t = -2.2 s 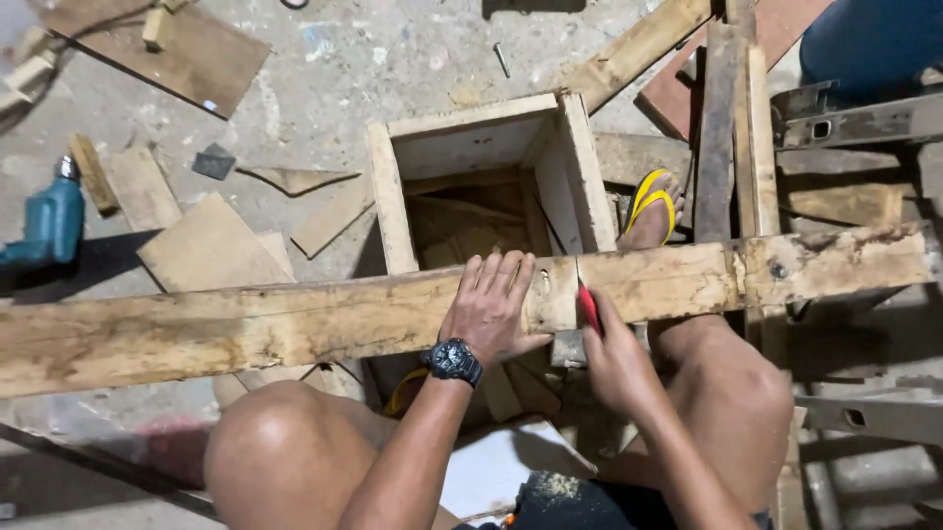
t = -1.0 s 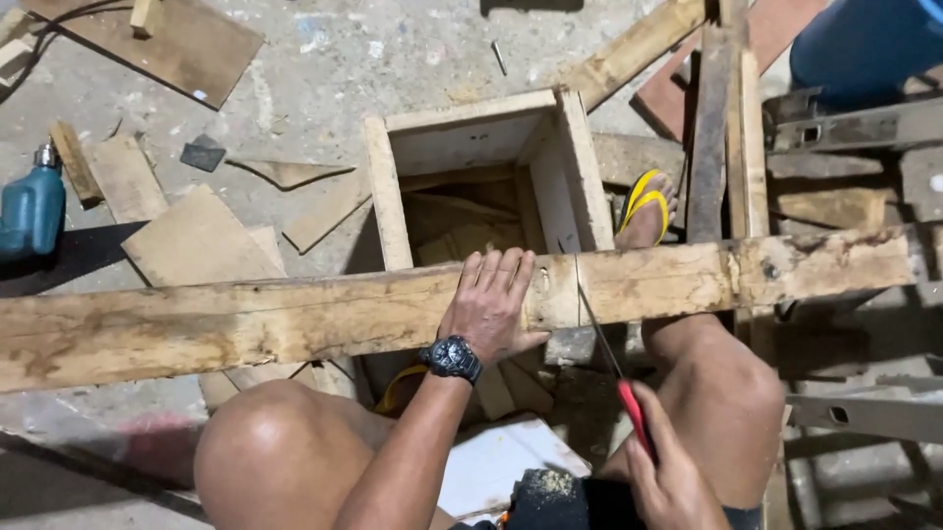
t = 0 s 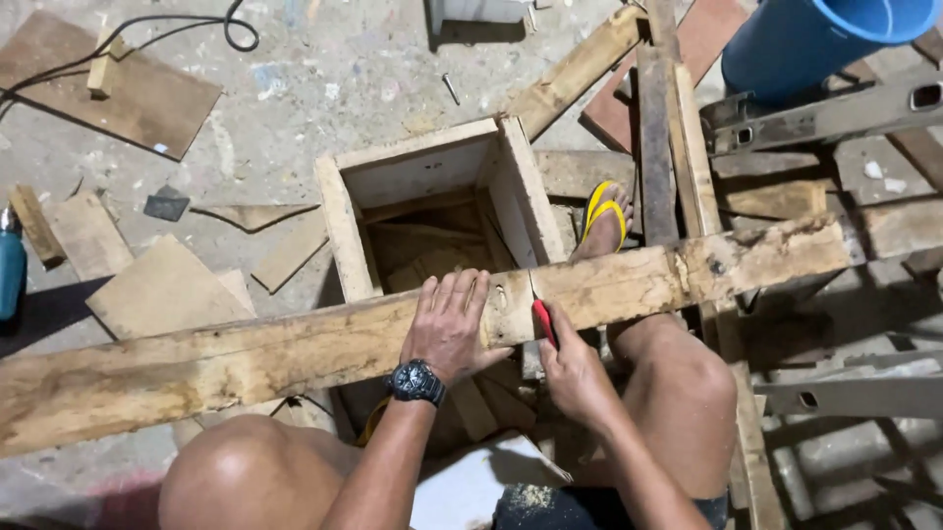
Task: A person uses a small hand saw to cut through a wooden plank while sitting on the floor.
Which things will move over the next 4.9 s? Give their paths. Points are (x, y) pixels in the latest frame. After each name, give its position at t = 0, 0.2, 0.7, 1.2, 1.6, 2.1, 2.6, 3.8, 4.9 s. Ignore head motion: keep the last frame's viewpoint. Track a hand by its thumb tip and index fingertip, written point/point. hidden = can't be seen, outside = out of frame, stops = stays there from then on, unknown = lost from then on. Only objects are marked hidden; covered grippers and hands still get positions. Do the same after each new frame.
small hand saw with red handle: (536, 299) (560, 349) (536, 297) (542, 309) (548, 308) (563, 331) (587, 375) (538, 299) (582, 369)
right hand: (547, 346)/(551, 302) (574, 413)/(579, 359) (541, 344)/(541, 296) (557, 362)/(558, 316) (564, 366)/(564, 318) (582, 389)/(581, 338) (610, 448)/(608, 394) (549, 344)/(552, 298) (604, 448)/(601, 388)

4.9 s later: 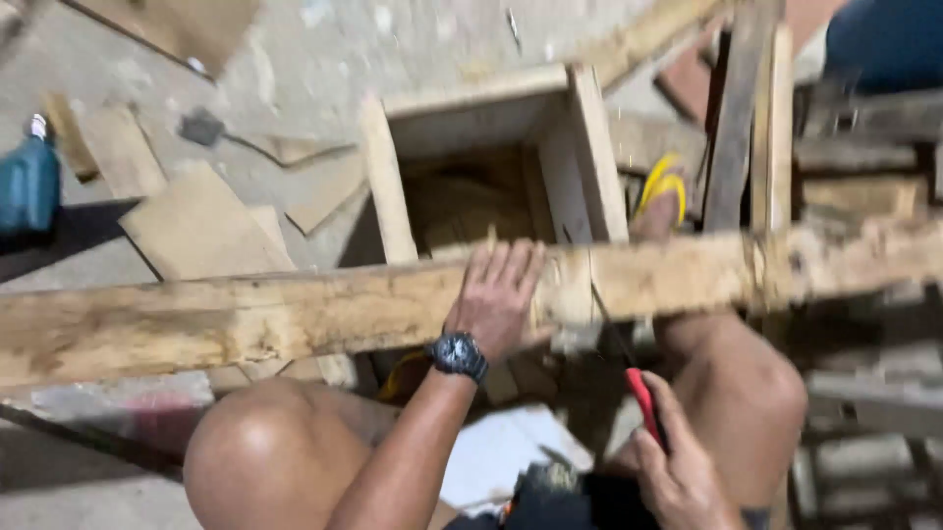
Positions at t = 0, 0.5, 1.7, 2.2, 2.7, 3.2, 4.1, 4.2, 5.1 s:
small hand saw with red handle: (628, 362) (590, 285) (590, 295) (637, 388) (606, 329) (588, 292) (596, 299) (610, 335) (642, 392)
right hand: (645, 447)/(646, 384) (603, 341)/(609, 292) (608, 359)/(608, 308) (655, 460)/(657, 401) (622, 394)/(625, 339) (600, 339)/(602, 291) (610, 364)/(613, 312) (623, 401)/(627, 345) (659, 466)/(663, 406)

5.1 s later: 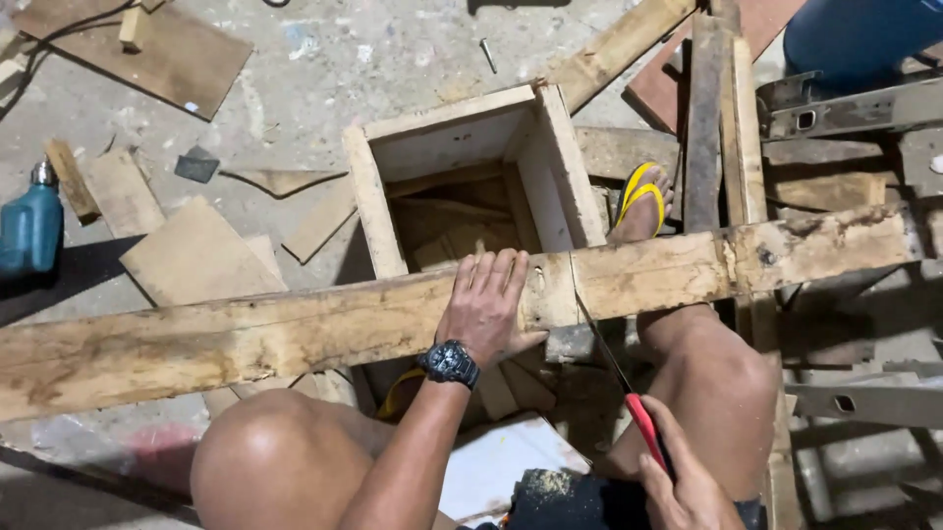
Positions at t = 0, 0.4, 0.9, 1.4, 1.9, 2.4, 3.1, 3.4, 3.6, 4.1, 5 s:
small hand saw with red handle: (626, 386) (582, 298) (580, 291) (578, 288) (623, 375) (585, 318) (574, 286) (574, 287) (573, 287) (617, 380) (583, 316)
left hand: (546, 331)/(522, 251) (549, 333)/(524, 253) (551, 332)/(524, 248) (542, 266)/(505, 269) (533, 259)/(496, 271) (534, 251)/(495, 266) (535, 254)/(497, 267) (536, 253)/(493, 263) (539, 255)/(494, 256) (538, 248)/(489, 258) (538, 245)/(492, 259)
right hand: (644, 457)/(647, 399) (591, 352)/(594, 303) (596, 348)/(597, 300) (584, 331)/(589, 289) (638, 375)/(654, 346) (597, 372)/(602, 325) (581, 329)/(586, 285) (584, 328)/(586, 285) (579, 333)/(581, 285) (630, 442)/(630, 388) (595, 372)/(598, 323)

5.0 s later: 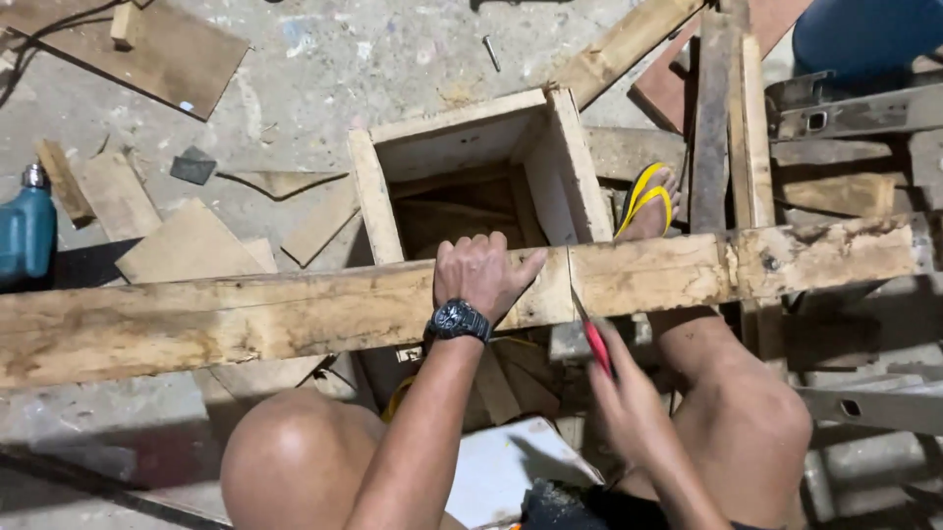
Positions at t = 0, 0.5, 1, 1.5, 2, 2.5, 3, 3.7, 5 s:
small hand saw with red handle: (585, 319) (623, 401) (589, 340) (572, 296) (590, 335) (621, 404) (586, 327) (586, 329) (580, 310)
right hand: (596, 376)/(600, 327) (634, 474)/(641, 417) (600, 398)/(606, 345) (575, 341)/(578, 291) (599, 394)/(606, 345) (631, 473)/(639, 417) (594, 387)/(602, 336) (596, 393)/(602, 340) (589, 373)/(591, 320)

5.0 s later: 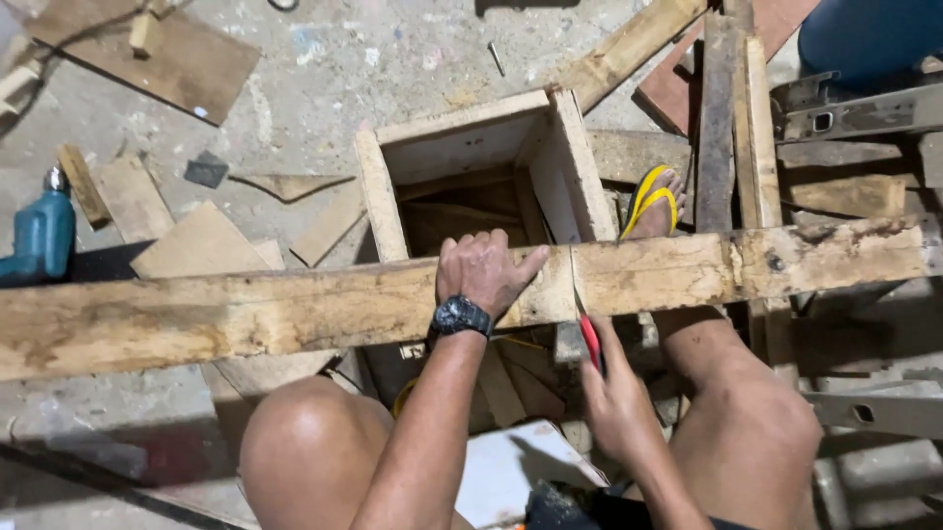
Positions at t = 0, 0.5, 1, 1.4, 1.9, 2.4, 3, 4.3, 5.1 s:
small hand saw with red handle: (582, 312) (578, 294) (612, 395) (590, 335) (580, 304) (578, 300) (578, 322) (586, 335) (581, 314)
right hand: (591, 374)/(593, 322) (585, 357)/(593, 310) (618, 459)/(630, 408) (596, 399)/(605, 347) (582, 357)/(592, 309) (594, 334)/(572, 350) (595, 364)/(574, 387) (604, 376)/(596, 355) (590, 344)/(571, 365)

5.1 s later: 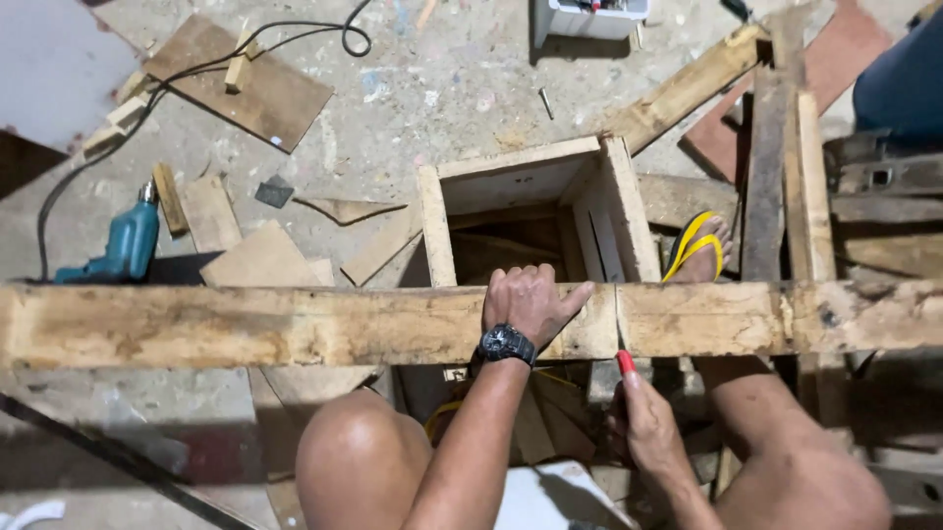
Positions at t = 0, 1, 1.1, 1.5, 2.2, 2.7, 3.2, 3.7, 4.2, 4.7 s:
small hand saw with red handle: (622, 344) (622, 353) (626, 371) (622, 357) (622, 346) (637, 416) (640, 424) (627, 379) (620, 346) (621, 352)
right hand: (631, 376)/(610, 396) (632, 390)/(610, 414) (637, 410)/(614, 436) (635, 399)/(623, 384) (632, 386)/(616, 382) (648, 457)/(635, 435) (651, 473)/(634, 460) (636, 420)/(616, 427) (626, 375)/(617, 407) (629, 401)/(618, 408)

